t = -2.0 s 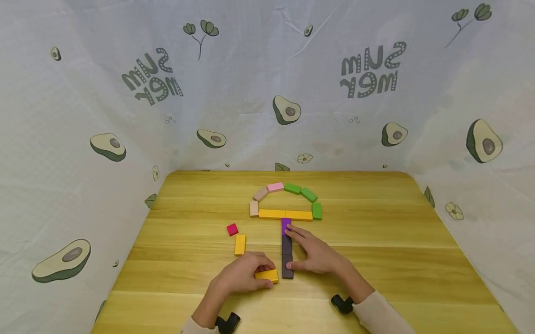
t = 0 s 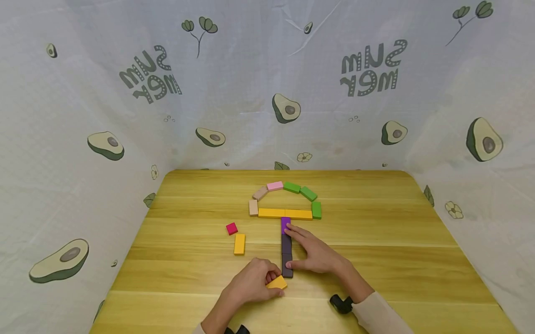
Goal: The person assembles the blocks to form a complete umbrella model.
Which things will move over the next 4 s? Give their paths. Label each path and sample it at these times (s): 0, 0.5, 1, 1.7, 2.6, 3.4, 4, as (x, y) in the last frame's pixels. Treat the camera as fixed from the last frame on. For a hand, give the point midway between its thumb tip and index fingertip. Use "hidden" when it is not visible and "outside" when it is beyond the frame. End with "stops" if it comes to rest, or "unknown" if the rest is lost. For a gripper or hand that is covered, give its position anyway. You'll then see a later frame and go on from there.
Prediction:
yellow rectangular block: (239, 244) (239, 244) (239, 244) (239, 244) (244, 248) (253, 263) (256, 271)
left hand: (292, 289) (292, 289) (292, 289) (265, 250) (257, 252) (266, 268) (269, 276)

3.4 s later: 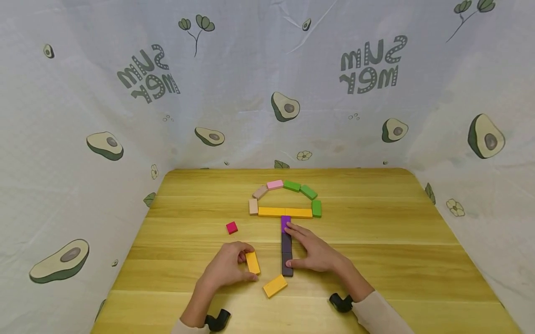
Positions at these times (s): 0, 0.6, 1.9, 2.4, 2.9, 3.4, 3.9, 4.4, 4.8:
yellow rectangular block: (252, 263) (255, 270) (256, 273) stops
small red cube: (232, 227) (232, 227) (232, 227) (232, 227) (232, 227) (232, 227) (232, 227) (239, 231) (252, 244)
left hand: (266, 267) (269, 275) (268, 279) (268, 280) (268, 281) (259, 258) (242, 230) (249, 234) (262, 247)

